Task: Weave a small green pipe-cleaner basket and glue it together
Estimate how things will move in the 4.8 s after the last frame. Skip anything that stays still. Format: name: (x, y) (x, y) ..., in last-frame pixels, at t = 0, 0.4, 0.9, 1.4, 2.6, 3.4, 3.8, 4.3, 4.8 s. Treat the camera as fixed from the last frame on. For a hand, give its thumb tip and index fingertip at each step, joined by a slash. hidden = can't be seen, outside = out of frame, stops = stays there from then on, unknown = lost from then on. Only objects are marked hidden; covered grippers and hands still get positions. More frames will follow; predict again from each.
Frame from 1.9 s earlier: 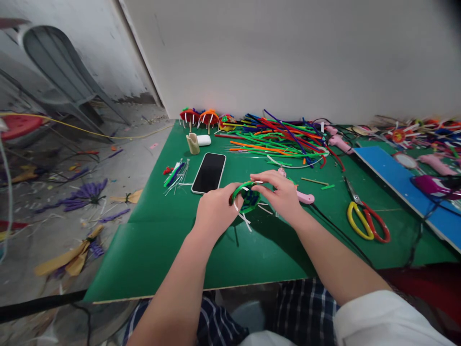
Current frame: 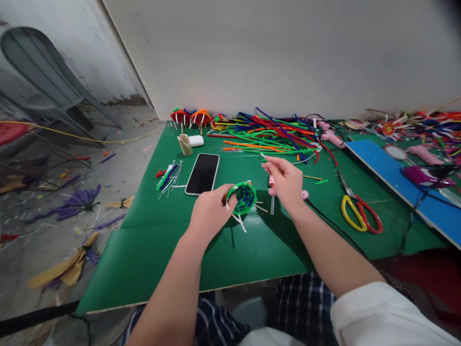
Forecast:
left hand: (233, 195)/(238, 191) (233, 196)/(237, 191) (233, 196)/(237, 192) (232, 197)/(235, 193) (232, 197)/(234, 190) (231, 197)/(234, 192) (231, 196)/(234, 191) (232, 197)/(234, 200) (234, 199)/(239, 201)
right hand: (270, 165)/(265, 158) (271, 166)/(268, 150) (252, 182)/(247, 179) (249, 186)/(242, 185) (247, 185)/(245, 186) (248, 185)/(245, 186) (245, 187)/(240, 182) (246, 187)/(243, 187) (248, 185)/(244, 185)

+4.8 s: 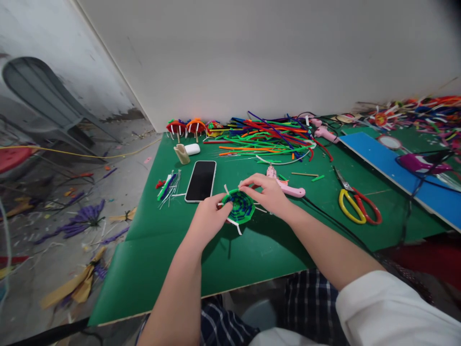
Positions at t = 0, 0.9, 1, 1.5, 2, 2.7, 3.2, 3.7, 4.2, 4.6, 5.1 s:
green woven pipe-cleaner basket: (239, 206) (240, 205) (238, 205) (233, 191) (237, 188) (234, 199) (231, 196) (224, 189) (224, 187) (228, 193) (229, 195)
pink hot glue gun: (279, 184) (279, 184) (279, 184) (279, 184) (279, 184) (279, 184) (279, 184) (274, 182) (314, 156) (266, 210) (273, 214)
left hand: (231, 203)/(236, 204) (232, 204)/(235, 208) (232, 203)/(234, 208) (231, 193)/(232, 192) (217, 195)/(222, 192) (228, 204)/(223, 216) (224, 200)/(216, 215) (217, 194)/(213, 209) (217, 192)/(211, 208) (221, 196)/(217, 211) (219, 198)/(220, 211)
right hand: (243, 188)/(240, 189) (241, 190)/(240, 192) (242, 190)/(238, 186) (244, 187)/(241, 174) (249, 183)/(247, 169) (242, 191)/(238, 180) (265, 165)/(260, 171) (280, 193)/(281, 184) (297, 167)/(301, 166) (263, 225)/(264, 215) (267, 230)/(271, 219)

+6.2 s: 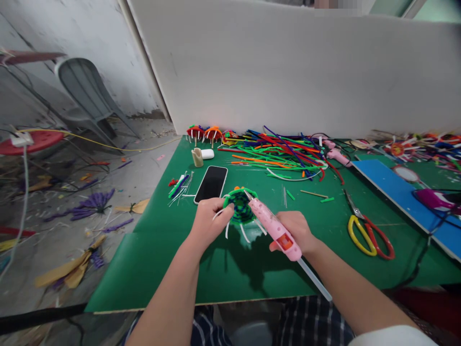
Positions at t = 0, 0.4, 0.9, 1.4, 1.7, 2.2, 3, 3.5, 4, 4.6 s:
green woven pipe-cleaner basket: (240, 206) (240, 206) (240, 206) (240, 206) (240, 206) (240, 206) (240, 206) (241, 205) (208, 185) (210, 185)
pink hot glue gun: (276, 230) (277, 228) (277, 228) (276, 228) (276, 229) (277, 227) (278, 227) (275, 229) (289, 192) (290, 197)
left hand: (232, 205)/(225, 219) (231, 205)/(226, 219) (232, 206)/(227, 219) (232, 206)/(225, 219) (232, 206)/(224, 221) (231, 206)/(223, 220) (231, 205)/(222, 219) (232, 205)/(221, 219) (203, 190)/(196, 206) (205, 191)/(198, 204)
right hand: (266, 247)/(277, 235) (271, 249)/(282, 237) (271, 250)/(280, 236) (271, 250)/(280, 236) (271, 250)/(280, 237) (271, 248)/(281, 237) (270, 247)/(282, 236) (270, 254)/(279, 238) (291, 202)/(292, 193) (272, 209)/(268, 207)

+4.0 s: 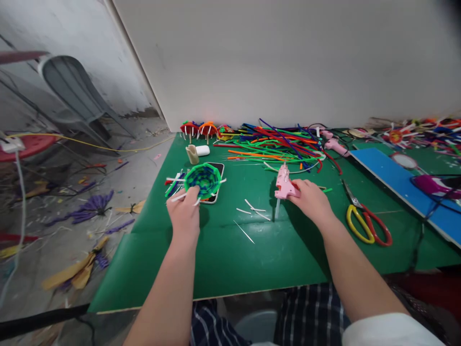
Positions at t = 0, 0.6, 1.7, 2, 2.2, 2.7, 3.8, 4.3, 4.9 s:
green woven pipe-cleaner basket: (202, 182) (205, 182) (211, 183) (213, 184) (216, 185) (217, 185) (219, 186) (224, 188) (227, 189)
short white pipe-cleaner piece: (258, 210) (258, 210) (255, 216) (255, 219) (255, 221) (255, 222) (255, 198) (260, 198) (260, 183)
left hand: (198, 187)/(191, 204) (200, 187)/(193, 202) (206, 187)/(204, 200) (208, 189)/(203, 205) (210, 189)/(203, 206) (211, 189)/(204, 206) (212, 190)/(205, 206) (217, 192)/(213, 206) (219, 193)/(213, 208)
right hand: (288, 195)/(289, 185) (269, 203)/(265, 201) (264, 216)/(256, 214) (267, 215)/(255, 214) (268, 216)/(255, 216) (255, 226)/(251, 226) (258, 197)/(253, 197) (258, 194)/(255, 185) (260, 186)/(258, 179)

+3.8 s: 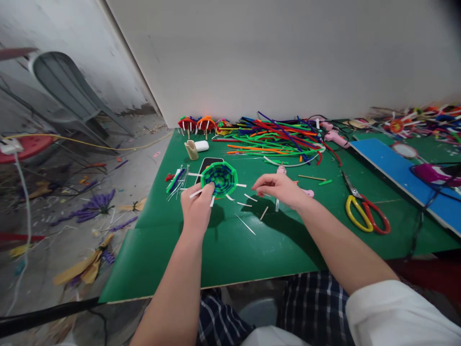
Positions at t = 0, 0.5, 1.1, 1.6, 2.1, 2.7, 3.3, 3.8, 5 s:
green woven pipe-cleaner basket: (219, 180) (225, 182) (228, 182) (248, 199) stops
short white pipe-cleaner piece: (256, 191) (260, 191) (260, 176) (257, 183) (254, 183) (253, 183) (253, 183) (252, 185) hidden
left hand: (213, 184)/(206, 200) (217, 186)/(215, 200) (219, 187)/(215, 202) (238, 201)/(230, 212) stops
right hand: (258, 190)/(254, 190) (258, 187)/(255, 178) (260, 179)/(258, 172) (260, 180)/(258, 172) (258, 182)/(253, 175) (258, 183)/(250, 178) (257, 184)/(250, 178) (256, 186)/(249, 176) (254, 188)/(245, 177)

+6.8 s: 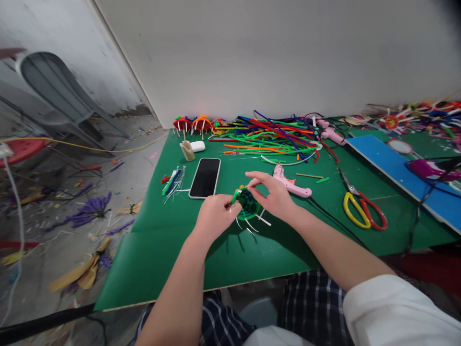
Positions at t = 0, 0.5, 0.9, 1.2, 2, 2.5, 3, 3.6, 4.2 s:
green woven pipe-cleaner basket: (247, 203) (248, 203) (249, 211) (248, 218) (227, 189) (226, 186) (229, 188) stops
pink hot glue gun: (285, 183) (285, 183) (285, 183) (285, 183) (281, 181) (294, 166) (271, 192) (269, 200) (267, 201)
left hand: (236, 204)/(224, 212) (239, 216)/(223, 218) (238, 209)/(223, 219) (240, 215)/(227, 223) (220, 191)/(218, 203) (219, 189)/(220, 199) (221, 190)/(220, 201) (222, 192)/(215, 208) (222, 193)/(215, 208)
right hand: (253, 189)/(245, 175) (255, 189)/(244, 174) (252, 197)/(238, 183) (247, 203)/(232, 190) (277, 189)/(279, 177) (296, 172)/(290, 170) (267, 200)/(268, 192) (267, 203)/(267, 201) (267, 202)/(270, 203)

